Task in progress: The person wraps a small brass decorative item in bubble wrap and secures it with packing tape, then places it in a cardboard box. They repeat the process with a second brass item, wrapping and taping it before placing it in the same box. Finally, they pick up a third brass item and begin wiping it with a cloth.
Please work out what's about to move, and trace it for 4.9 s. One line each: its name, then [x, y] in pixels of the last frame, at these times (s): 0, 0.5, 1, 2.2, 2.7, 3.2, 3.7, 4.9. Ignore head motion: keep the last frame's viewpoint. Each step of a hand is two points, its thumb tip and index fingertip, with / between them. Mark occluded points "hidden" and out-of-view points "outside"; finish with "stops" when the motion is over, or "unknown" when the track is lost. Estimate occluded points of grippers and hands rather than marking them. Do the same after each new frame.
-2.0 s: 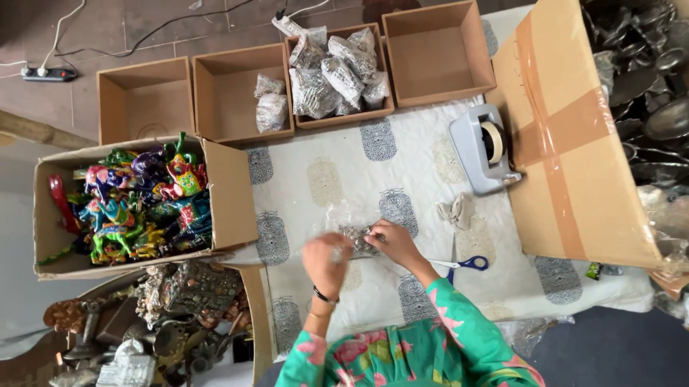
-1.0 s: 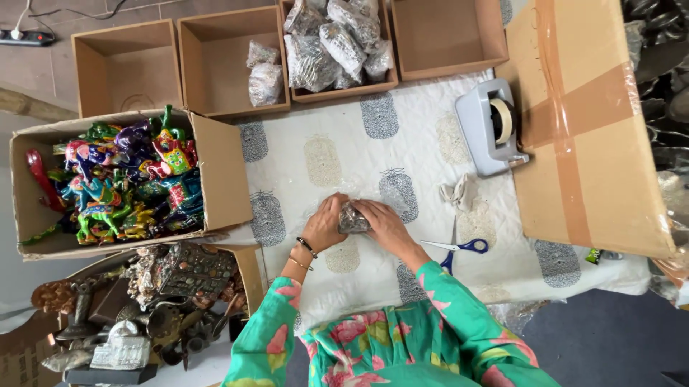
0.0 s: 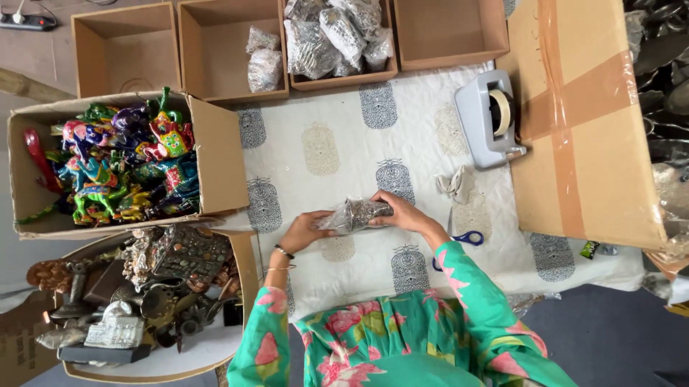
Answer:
small metal figurine in bubble wrap: [364, 214] [368, 213] [368, 220] [409, 190] [415, 181] [412, 177] [408, 178] [403, 176]
strip of clear tape: hidden hidden hidden hidden hidden hidden [523, 141] [522, 172]
left hand: [333, 235]/[334, 214] [352, 185]/[349, 177] [355, 205]/[352, 189] [400, 206]/[395, 172] [406, 200]/[401, 171] [404, 197]/[397, 167] [398, 197]/[392, 166] [394, 195]/[390, 165]
right hand: [370, 225]/[372, 204] [371, 225]/[373, 206] [374, 233]/[375, 209] [412, 206]/[408, 180] [528, 133]/[538, 128] [517, 144]/[524, 148] [520, 140]/[523, 144] [516, 166]/[525, 173]

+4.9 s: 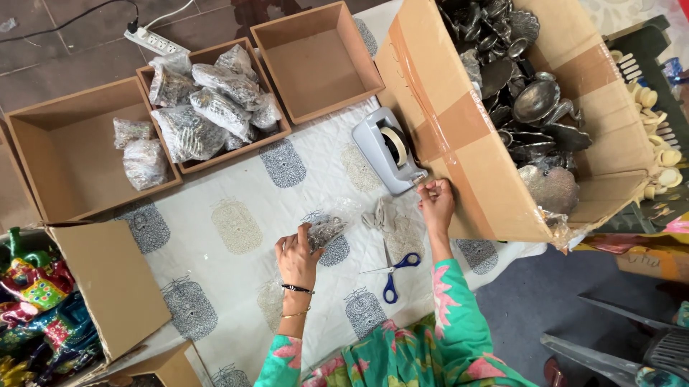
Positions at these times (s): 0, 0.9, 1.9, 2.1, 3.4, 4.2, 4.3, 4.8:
small metal figurine in bubble wrap: [324, 231] [326, 250] [330, 259] [330, 257] [331, 253] stops
strip of clear tape: [426, 187] [334, 238] [334, 252] [334, 256] [336, 266] hidden hidden hidden
left hand: [323, 252]/[308, 227] [330, 265]/[322, 241] [328, 278]/[330, 254] [338, 280]/[332, 260] [334, 280]/[329, 270] [334, 281]/[329, 272] [334, 281]/[327, 268] [335, 278]/[326, 264]
right hand: [420, 184]/[429, 187] [339, 246]/[344, 236] [337, 261]/[334, 255] [337, 261]/[337, 257] [341, 263]/[350, 255] [338, 264]/[349, 255] [341, 265]/[350, 255] [336, 261]/[350, 256]

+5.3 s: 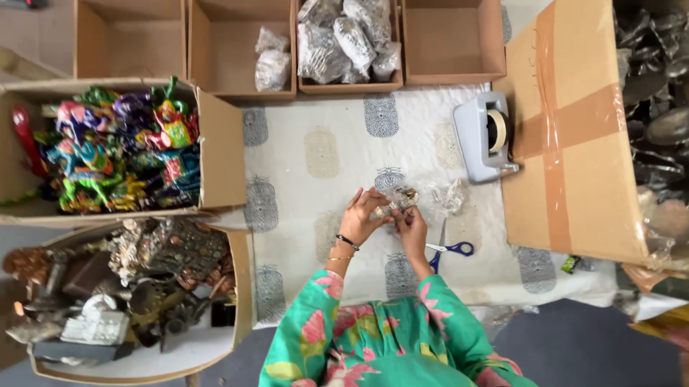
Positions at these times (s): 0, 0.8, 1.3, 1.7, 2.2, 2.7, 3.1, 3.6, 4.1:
small metal figurine in bubble wrap: [396, 201] [396, 199] [399, 197] [390, 207] [389, 211] [385, 206] [385, 217] [382, 217] [378, 216]
left hand: [392, 220]/[388, 201] [391, 218]/[386, 197] [392, 218]/[389, 201] [388, 230]/[381, 213] [380, 202]/[374, 188] [390, 211]/[379, 188] [378, 203]/[361, 192] [370, 202]/[367, 202] [361, 204]/[351, 201]
right hand: [394, 209]/[403, 221] [398, 212]/[397, 203] [424, 236]/[431, 230] [398, 219]/[423, 198] [420, 205]/[417, 207] [394, 208]/[397, 206] [382, 218]/[381, 210] [396, 216]/[397, 206] [389, 219]/[390, 216]

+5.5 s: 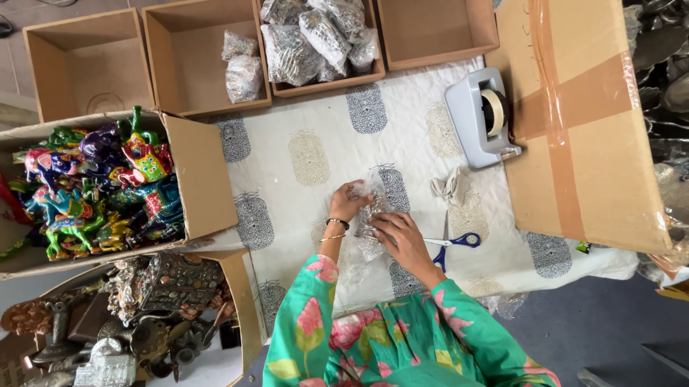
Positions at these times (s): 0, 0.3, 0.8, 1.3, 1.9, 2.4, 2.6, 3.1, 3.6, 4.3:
small metal figurine in bubble wrap: [372, 213] [367, 211] [366, 217] [367, 224] [365, 227] [364, 227] [366, 219] [362, 220] [364, 214] [371, 226]
left hand: [372, 198]/[362, 181] [367, 197]/[360, 186] [369, 216]/[346, 200] [359, 221]/[355, 206] [366, 211]/[362, 207] [358, 211]/[360, 206] [343, 206]/[341, 200] [371, 200]/[344, 194] [356, 202]/[352, 193] [353, 230]/[359, 204]
right hand: [376, 233]/[372, 222] [376, 234]/[371, 223] [374, 234]/[373, 223] [375, 225]/[374, 219] [383, 218]/[378, 205] [380, 218]/[384, 217] [378, 223]/[384, 223] [369, 232]/[370, 226] [365, 228]/[363, 217] [372, 214]/[368, 198]

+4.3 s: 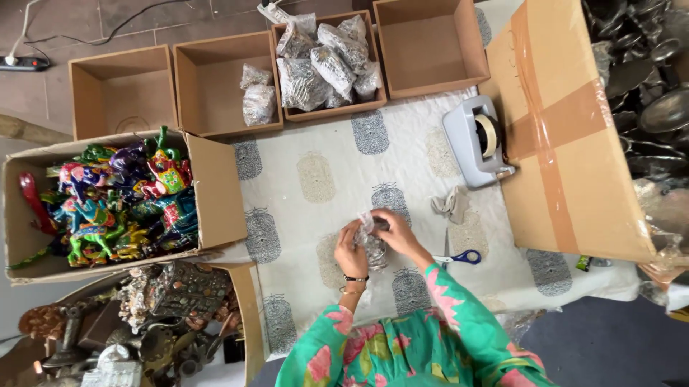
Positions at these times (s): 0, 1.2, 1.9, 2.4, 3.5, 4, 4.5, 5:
small metal figurine in bubble wrap: [371, 242] [372, 246] [369, 245] [370, 244] [371, 251] [373, 251] [374, 253] [375, 259]
left hand: [354, 246]/[359, 221] [353, 263]/[367, 251] [367, 243]/[360, 223] [373, 246]/[359, 228] [364, 261]/[366, 253] [372, 271]/[367, 266] [376, 253]/[369, 238] [376, 257]/[370, 242]
right hand: [372, 231]/[368, 216] [380, 236]/[378, 233] [373, 237]/[379, 237] [374, 240]/[365, 238] [372, 245]/[364, 225] [369, 246]/[365, 226] [374, 255]/[368, 231] [390, 259]/[381, 229]

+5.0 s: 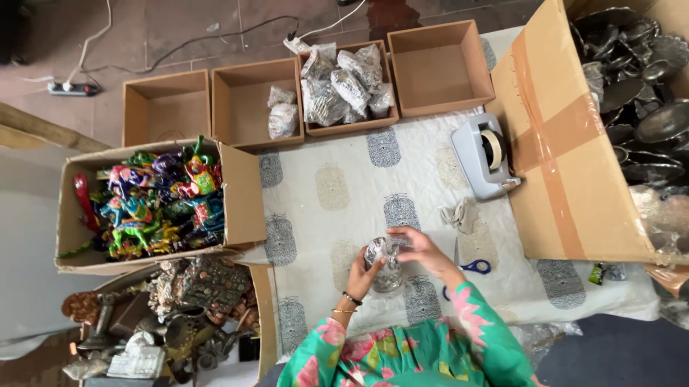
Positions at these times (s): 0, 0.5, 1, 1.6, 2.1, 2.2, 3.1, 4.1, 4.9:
small metal figurine in bubble wrap: [383, 261] [379, 243] [382, 232] [377, 236] [378, 233] [377, 233] [378, 231] [376, 235] [386, 232]
strip of clear tape: hidden hidden hidden [504, 169] [518, 178] [516, 178] [515, 215] [389, 231] [392, 226]
left hand: [385, 259]/[380, 246] [372, 234]/[371, 228] [373, 221]/[372, 220] [371, 224]/[370, 224] [373, 222]/[371, 223] [372, 219]/[370, 221] [372, 217]/[368, 221] [382, 230]/[372, 222] [391, 233]/[377, 222]
right hand: [398, 260]/[389, 231] [515, 208]/[522, 198] [507, 171]/[515, 173] [507, 166]/[510, 167] [510, 176]/[522, 175] [510, 176]/[523, 179] [517, 213]/[523, 211] [394, 231]/[400, 229] [394, 226]/[403, 224]

